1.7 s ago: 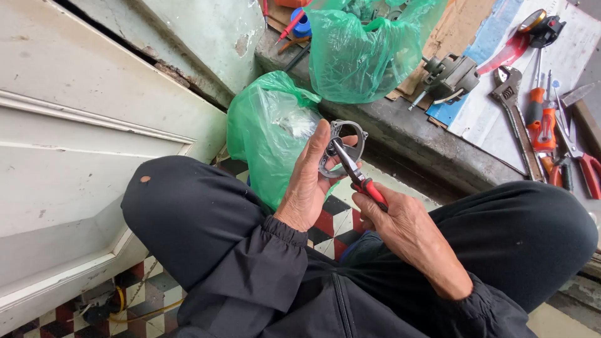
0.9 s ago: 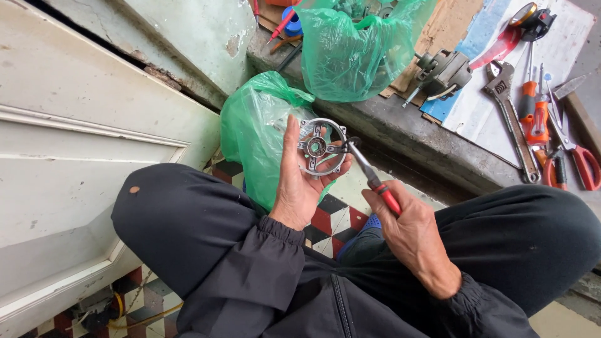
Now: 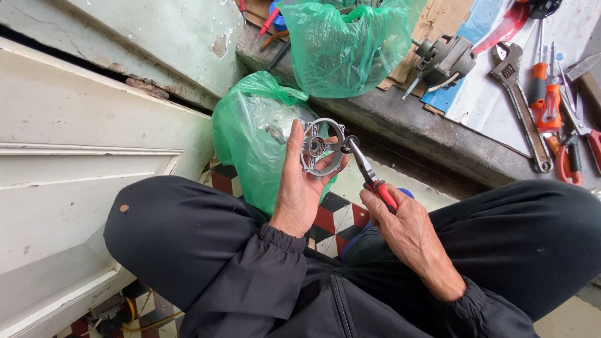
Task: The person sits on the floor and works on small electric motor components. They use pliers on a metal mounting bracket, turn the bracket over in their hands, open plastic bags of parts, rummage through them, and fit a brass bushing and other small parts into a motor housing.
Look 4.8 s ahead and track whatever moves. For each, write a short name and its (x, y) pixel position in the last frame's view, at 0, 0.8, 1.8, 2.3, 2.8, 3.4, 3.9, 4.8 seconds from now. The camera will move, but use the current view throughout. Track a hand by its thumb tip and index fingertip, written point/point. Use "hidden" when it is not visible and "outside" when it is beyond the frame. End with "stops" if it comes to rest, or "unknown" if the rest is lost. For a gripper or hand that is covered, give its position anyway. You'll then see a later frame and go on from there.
round metal motor bracket: (322, 147) (320, 148) (347, 136) (382, 137) (399, 132) (393, 137) (401, 138) (392, 137)
red-handled long-nose pliers: (373, 180) (372, 182) (495, 143) (466, 154) (486, 161) (431, 167) (426, 171) (436, 165)
small metal retaining ring: (350, 144) (350, 145) (498, 116) (464, 124) (472, 127) stops
left hand: (294, 130)/(319, 129) (294, 132)/(319, 128) (327, 116)/(345, 116) (365, 118)/(380, 123) (381, 104)/(398, 121) (381, 117)/(384, 122) (397, 123)/(391, 114) (380, 115)/(385, 120)
right hand: (364, 193)/(373, 220) (365, 194)/(368, 215) (486, 149)/(472, 164) (458, 162)/(450, 176) (475, 170)/(464, 184) (422, 181)/(427, 206) (424, 184)/(424, 206) (432, 172)/(429, 195)

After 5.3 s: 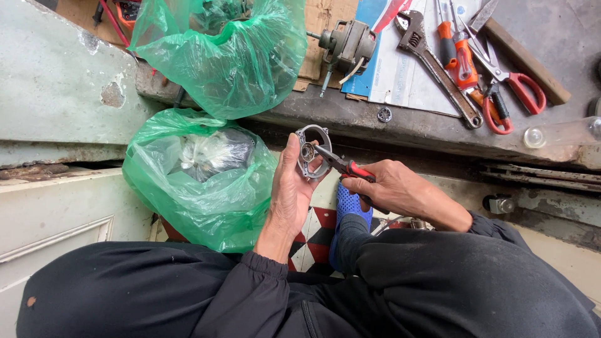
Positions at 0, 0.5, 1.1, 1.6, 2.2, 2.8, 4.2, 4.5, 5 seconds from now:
red-handled long-nose pliers: (347, 168) (344, 168) (347, 176) (342, 170) (344, 171) (348, 171) (401, 173) (398, 175) (406, 175)
left hand: (290, 136)/(302, 140) (286, 136)/(301, 139) (288, 136)/(301, 141) (291, 135)/(305, 139) (293, 138)/(306, 142) (291, 136)/(307, 139) (267, 138)/(313, 148) (274, 138)/(325, 150) (271, 141)/(326, 153)
right hand: (345, 183)/(355, 201) (346, 183)/(366, 202) (350, 194)/(358, 221) (345, 188)/(355, 206) (345, 186)/(357, 207) (346, 188)/(359, 209) (394, 181)/(390, 193) (394, 172)/(385, 181) (401, 177)/(388, 185)

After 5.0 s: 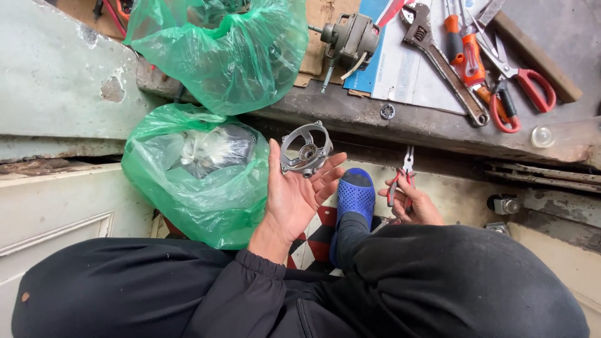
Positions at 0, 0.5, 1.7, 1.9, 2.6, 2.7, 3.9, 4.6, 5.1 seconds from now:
round metal motor bracket: (306, 148) (303, 146) (303, 147) (304, 148) (301, 147) (297, 145) (294, 128) (274, 128) (251, 152)
red-handled long-nose pliers: (407, 173) (394, 182) (405, 148) (405, 146) (417, 147) (416, 139) outside (559, 157) (455, 110)
small metal retaining ring: (387, 111) (387, 111) (392, 110) (391, 110) (401, 108) (403, 105) hidden hidden hidden
left hand: (268, 138)/(325, 150) (266, 135)/(324, 148) (266, 137)/(320, 148) (268, 138)/(321, 150) (264, 138)/(316, 147) (262, 140)/(314, 145) (263, 104)/(310, 105) (233, 130)/(284, 122) (209, 159)/(262, 139)
right hand: (401, 174)/(388, 182) (390, 194)/(382, 199) (392, 162)/(393, 179) (391, 158)/(391, 175) (411, 151)/(394, 166) (410, 148)/(395, 163) outside (495, 162)/(465, 159) (426, 116)/(420, 137)

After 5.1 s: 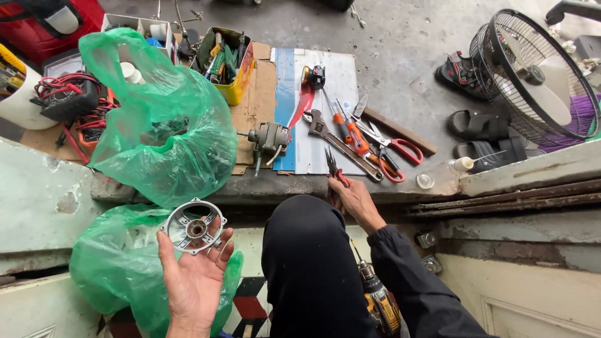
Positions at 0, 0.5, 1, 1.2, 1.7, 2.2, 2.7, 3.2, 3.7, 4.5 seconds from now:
round metal motor bracket: (194, 227) (189, 234) (165, 253) (156, 260) (154, 267) (168, 261) (180, 251) (186, 253) (200, 253) (203, 257)
red-handled long-nose pliers: (334, 171) (376, 128) (330, 142) stops
left hand: (158, 236)/(204, 217) (152, 241)/(194, 221) (120, 264)/(166, 237) (110, 269)/(157, 245) (105, 282)/(149, 254) (115, 273)/(162, 247) (154, 274)/(168, 245) (179, 263)/(153, 245) (201, 266)/(165, 245) (202, 265)/(174, 246)
right hand: (330, 178)/(332, 194) (372, 127)/(369, 137) (360, 192)/(357, 183) (213, 237)/(206, 222) (196, 266)/(189, 266) (206, 261)/(203, 263) (211, 255)/(207, 261) (214, 239)/(203, 233) (229, 229)/(201, 239) (227, 239)/(203, 236)

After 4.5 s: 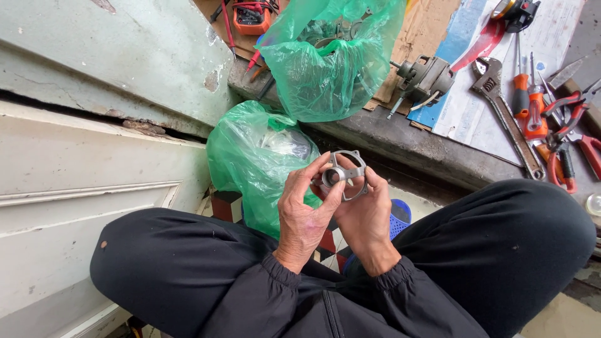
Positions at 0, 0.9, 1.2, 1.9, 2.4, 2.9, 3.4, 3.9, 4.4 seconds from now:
round metal motor bracket: (343, 176) (368, 151) (374, 152) (335, 153) (335, 164) (337, 166) (340, 166) (338, 164) (332, 159)
left hand: (345, 184)/(327, 153) (320, 166)/(323, 152) (328, 164)/(342, 151) (304, 158)/(326, 154) (307, 159)/(341, 170) (308, 158)/(344, 172) (309, 159)/(342, 176) (305, 157)/(338, 169) (307, 155)/(315, 150)
right hand: (371, 168)/(338, 153) (349, 170)/(391, 120) (343, 175)/(398, 119) (390, 161)/(381, 144) (355, 168)/(359, 152) (357, 169)/(362, 154) (360, 164)/(365, 152) (360, 166)/(364, 154) (370, 157)/(358, 150)

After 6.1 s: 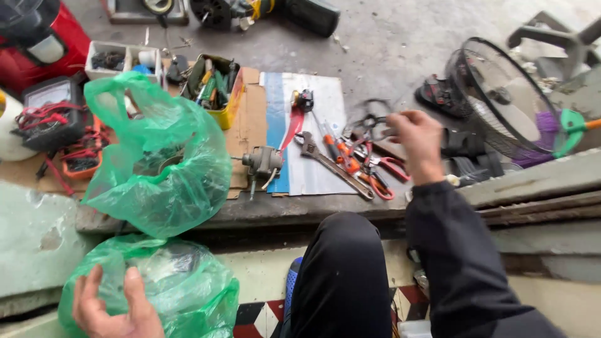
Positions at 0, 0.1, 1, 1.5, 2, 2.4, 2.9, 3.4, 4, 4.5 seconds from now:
round metal motor bracket: (370, 120) (397, 120) hidden hidden hidden hidden hidden hidden hidden hidden
green plastic bag holding packets: (160, 286) (160, 286) (160, 286) (169, 316) (168, 318) (158, 309) (165, 301) stops
clear plastic bag of parts: (171, 263) (171, 263) (171, 263) (171, 263) (170, 289) (190, 279) (227, 285) (221, 288) (219, 288) (210, 288)
left hand: (136, 275)/(100, 273) (131, 287)/(77, 294) outside outside/(133, 330) outside (117, 326)/(127, 329) (204, 277)/(206, 257) (208, 272)/(208, 268) (189, 276)/(191, 275) (159, 273)/(178, 268)
right hand: (392, 118)/(392, 116) (411, 141)/(408, 138) (217, 253)/(203, 231) outside (145, 290)/(165, 257) (196, 254)/(209, 253) (224, 260)/(234, 264) (220, 270)/(203, 249) (217, 268)/(219, 262) (204, 269)/(212, 276)

